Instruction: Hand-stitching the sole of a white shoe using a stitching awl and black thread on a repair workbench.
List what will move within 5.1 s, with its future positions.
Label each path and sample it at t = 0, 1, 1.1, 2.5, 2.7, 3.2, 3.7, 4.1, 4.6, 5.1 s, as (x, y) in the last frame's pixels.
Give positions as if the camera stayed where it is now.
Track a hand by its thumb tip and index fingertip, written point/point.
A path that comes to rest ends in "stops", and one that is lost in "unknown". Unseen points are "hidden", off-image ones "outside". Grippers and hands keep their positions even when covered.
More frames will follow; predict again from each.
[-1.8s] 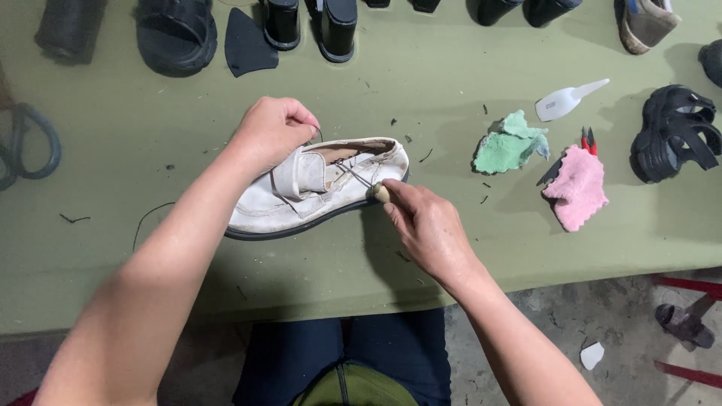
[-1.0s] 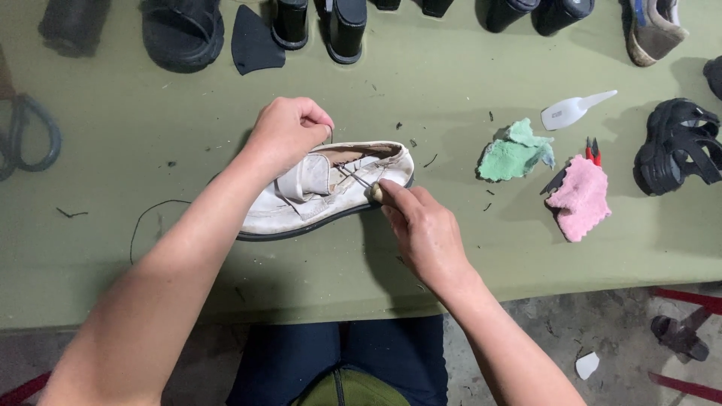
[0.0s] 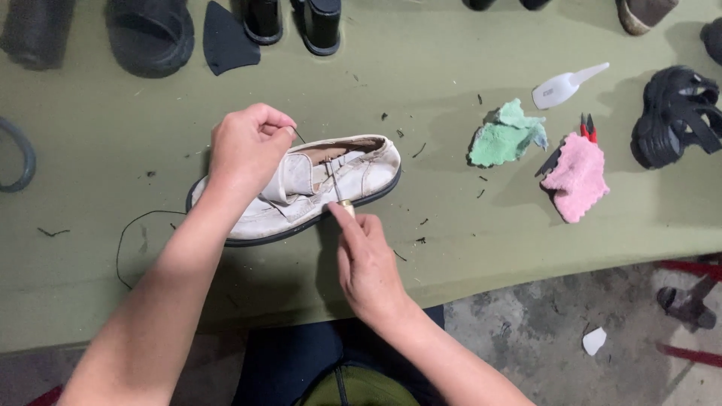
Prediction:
white loafer with black sole: (300, 192) (300, 192) (300, 192) (300, 192) (300, 192) (300, 192) (300, 192) (301, 187) (304, 192) (293, 217)
wooden-handled stitching awl: (345, 208) (324, 215) (323, 216) (324, 224) (328, 224) (334, 226) (346, 216) (345, 216) (349, 219) (357, 263)
black thread: (298, 133) (278, 134) (277, 135) (283, 137) (287, 136) (291, 131) (278, 129) (124, 225) stops
left hand: (287, 136)/(291, 127) (267, 134)/(274, 129) (263, 136)/(272, 133) (271, 139)/(280, 132) (276, 139)/(283, 131) (278, 136)/(285, 129) (258, 124)/(265, 115) (308, 157)/(307, 134) (307, 171)/(312, 170) (310, 230)/(325, 229)
right hand: (347, 241)/(333, 203) (315, 234)/(328, 195) (314, 235)/(328, 195) (318, 246)/(328, 200) (323, 245)/(330, 199) (330, 246)/(333, 202) (352, 231)/(344, 193) (349, 234)/(345, 194) (352, 236)/(355, 203) (351, 280)/(358, 254)

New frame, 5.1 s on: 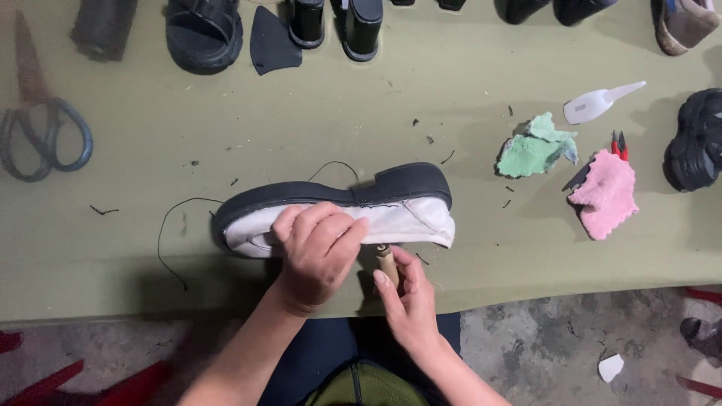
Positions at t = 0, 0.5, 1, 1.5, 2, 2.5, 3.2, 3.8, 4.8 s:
white loafer with black sole: (336, 209) (335, 217) (332, 213) (336, 194) (330, 188) (332, 190) (336, 227) (335, 201) (338, 199)
wooden-handled stitching awl: (386, 261) (395, 264) (385, 263) (376, 227) (373, 226) (391, 224) (434, 296) (402, 191) (369, 225)
left hand: (352, 222)/(365, 222) (351, 228)/(362, 234) (359, 220)/(369, 230) (345, 178)/(353, 184) (339, 162)/(339, 153) (331, 165)/(338, 163) (368, 251)/(373, 250) (340, 204)/(325, 168) (337, 177)/(342, 175)
right hand: (379, 276)/(386, 252) (388, 273)/(400, 253) (378, 281)/(382, 257) (377, 240)/(373, 224) (381, 228)/(374, 204) (393, 240)/(392, 205) (401, 272)/(417, 294) (388, 200)/(382, 184) (371, 242)/(370, 209)

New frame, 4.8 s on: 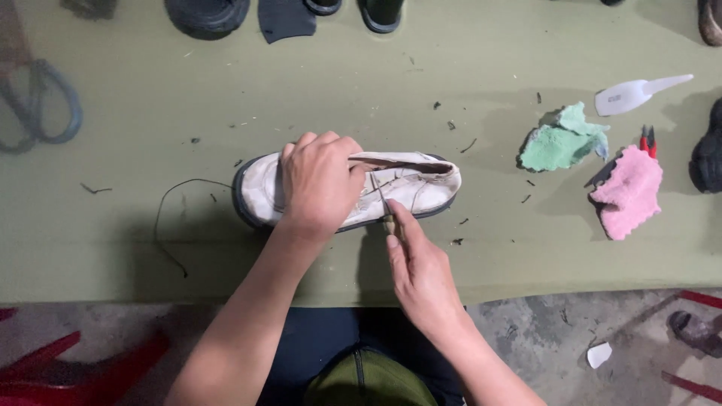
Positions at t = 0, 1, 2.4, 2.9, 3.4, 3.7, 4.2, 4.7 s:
wooden-handled stitching awl: (389, 221) (388, 216) (385, 220) (380, 210) (385, 210) (377, 206) (377, 207) (382, 200)
left hand: (355, 164)/(359, 163) (352, 166)/(359, 158) (350, 178)/(364, 178) (346, 175)/(363, 169) (344, 178)/(361, 172) (346, 175)/(363, 170) (352, 174)/(363, 172) (352, 173)/(362, 169)
right hand: (391, 240)/(391, 203) (392, 234)/(390, 197) (382, 239)/(398, 211) (379, 233)/(390, 202) (386, 213)/(384, 205) (376, 228)/(385, 199) (374, 219)/(381, 203) (388, 201)/(382, 192)

